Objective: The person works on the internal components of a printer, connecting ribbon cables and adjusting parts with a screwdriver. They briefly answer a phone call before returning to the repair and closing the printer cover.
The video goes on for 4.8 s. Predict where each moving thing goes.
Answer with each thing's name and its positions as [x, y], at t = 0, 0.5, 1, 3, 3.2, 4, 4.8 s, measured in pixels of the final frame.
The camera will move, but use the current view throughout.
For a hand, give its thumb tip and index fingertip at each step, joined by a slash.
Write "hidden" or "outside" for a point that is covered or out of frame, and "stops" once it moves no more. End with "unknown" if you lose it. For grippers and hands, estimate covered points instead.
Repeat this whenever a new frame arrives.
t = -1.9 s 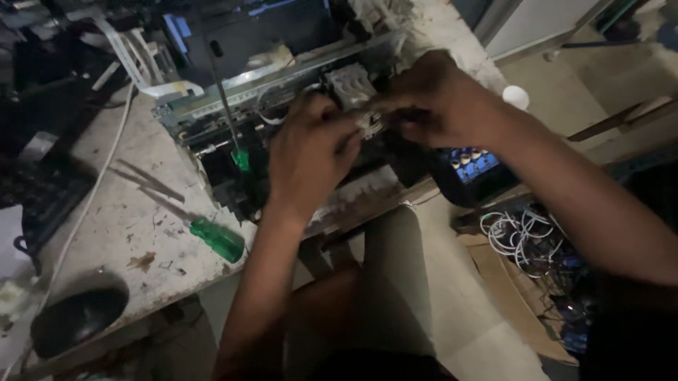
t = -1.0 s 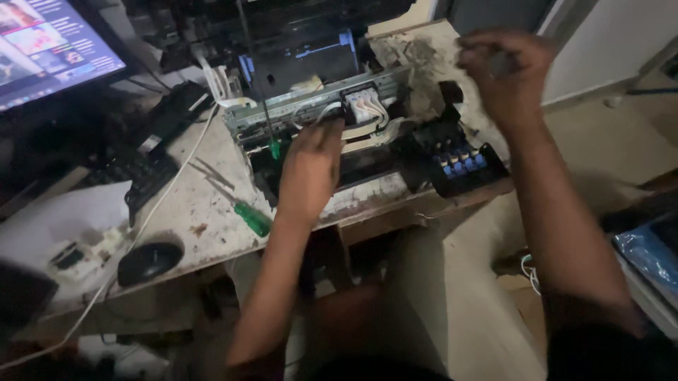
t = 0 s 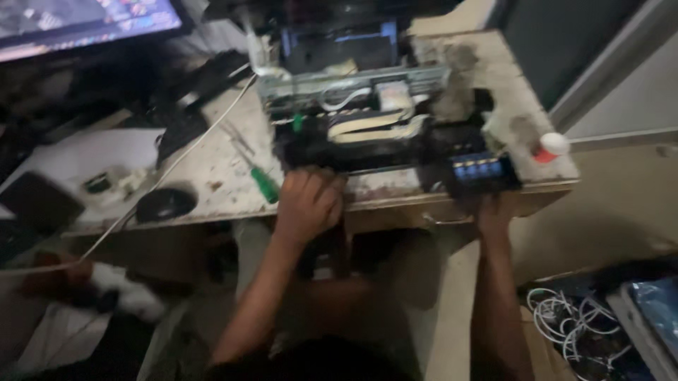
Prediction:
white USB cable: [169, 169] [169, 169] [169, 169] [147, 168] [155, 160] stops
black power cable: hidden hidden hidden [300, 28] [300, 28] [263, 33] hidden
left hand: [338, 189]/[341, 177] [198, 224]/[190, 222] [176, 258]/[174, 260] [262, 37]/[263, 30] unknown
right hand: [483, 180]/[487, 162] [357, 224]/[379, 209] [230, 201]/[227, 186] [289, 213]/[292, 217] [273, 205]/[275, 207] [256, 200]/[252, 201] [248, 191]/[250, 190]

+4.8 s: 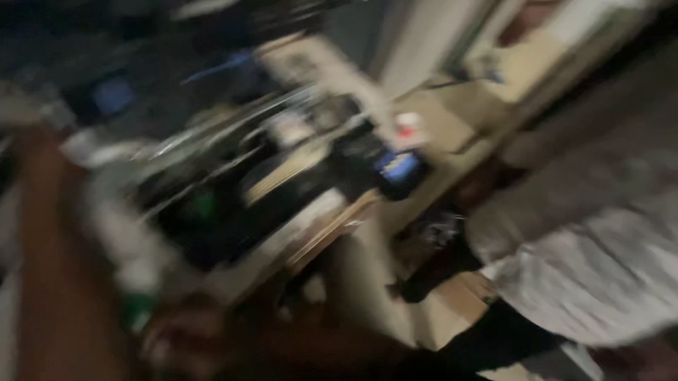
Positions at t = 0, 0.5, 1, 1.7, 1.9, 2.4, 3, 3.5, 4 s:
right hand: [162, 319]/[160, 316] [205, 287]/[212, 274] [258, 250]/[272, 232] [256, 253]/[263, 243] [254, 252]/[263, 247] [267, 235]/[277, 234] [256, 248]/[254, 242] [238, 255]/[241, 252] [232, 260]/[240, 253]

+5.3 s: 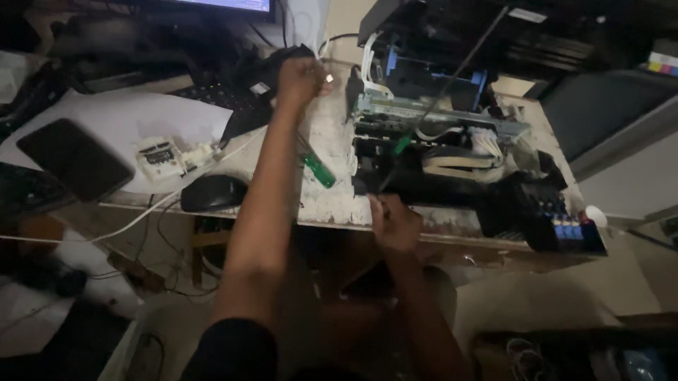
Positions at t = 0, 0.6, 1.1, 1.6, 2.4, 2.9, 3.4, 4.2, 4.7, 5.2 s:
long green-handled screwdriver: [434, 103] [434, 103] [434, 103] [434, 103] [434, 103] [434, 103] [434, 103] [434, 103] [427, 101] [442, 140]
white USB cable: [233, 153] [245, 146] [249, 140] [257, 147] [261, 148] [264, 149] [257, 150] [249, 157] stops
left hand: [333, 58]/[339, 62] [357, 74]/[358, 79] [372, 71]/[366, 80] [381, 80]/[376, 89] [378, 87]/[372, 92] [380, 88]/[377, 92] [380, 82]/[376, 82] [371, 25]/outside [402, 32]/[397, 13] [397, 47]/[395, 44]
right hand: [371, 199]/[379, 200] [389, 209]/[397, 212] [394, 206]/[406, 210] [402, 208]/[406, 211] [399, 206]/[405, 212] [401, 206]/[404, 214] [399, 205]/[401, 206] [437, 171]/[438, 163] [429, 98]/[420, 105] [448, 121]/[437, 117]

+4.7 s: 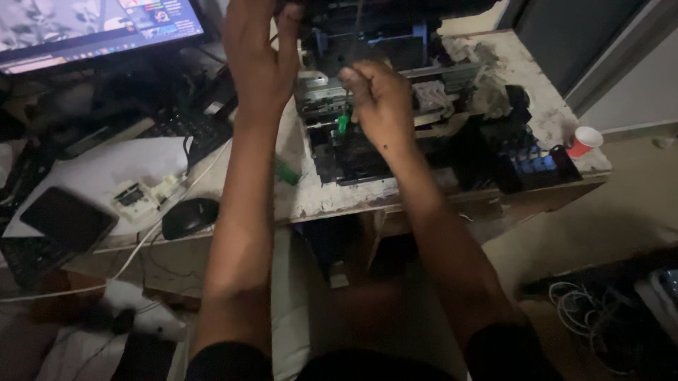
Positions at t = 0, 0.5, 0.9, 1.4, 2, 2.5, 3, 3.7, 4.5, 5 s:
black inkjet printer: [413, 90] [409, 91] [414, 83] [418, 88] [416, 94] [409, 95] [409, 98] [382, 101] stops
long green-handled screwdriver: [351, 74] [376, 108] [371, 131] [372, 161] [385, 189] [505, 230] hidden hidden [316, 171] [312, 174]
left hand: [292, 16]/outside [294, 32]/[290, 30] [294, 78]/[281, 43] [295, 109]/[291, 83] [302, 135]/[304, 120] [306, 152]/[305, 143] [329, 178]/[302, 148] [293, 137]/[246, 102] [225, 155]/[231, 131] [257, 131]/[212, 118]
right hand: [347, 71]/[346, 80] [372, 88]/[365, 87] [367, 136]/[361, 137] [372, 166]/[365, 158] [394, 209]/[386, 205] [480, 217]/[490, 215] [482, 189]/[517, 179] [424, 223]/[438, 219] [308, 166]/[299, 154] [305, 167]/[301, 160]

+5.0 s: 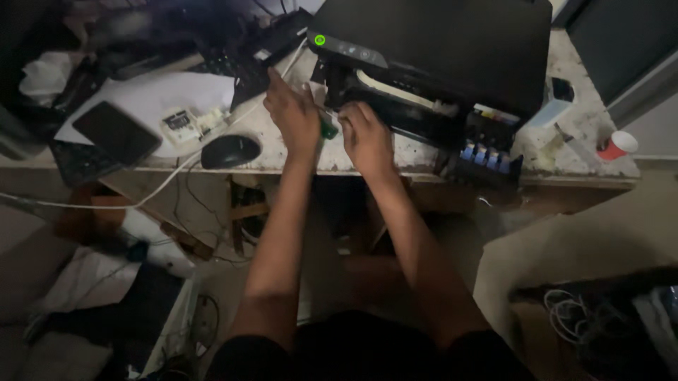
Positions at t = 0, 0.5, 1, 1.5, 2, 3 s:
long green-handled screwdriver: [355, 127] [353, 130] [370, 141] stops
left hand: [306, 80]/[266, 59] [298, 78]/[289, 56] [312, 89]/[309, 74] [314, 91]/[307, 78] [321, 88]/[298, 62] [325, 83]/[312, 76]
right hand: [345, 124]/[343, 115] [338, 132]/[329, 120] [329, 140]/[326, 123] [332, 119]/[335, 108] [331, 109]/[331, 106] [332, 109]/[330, 111]

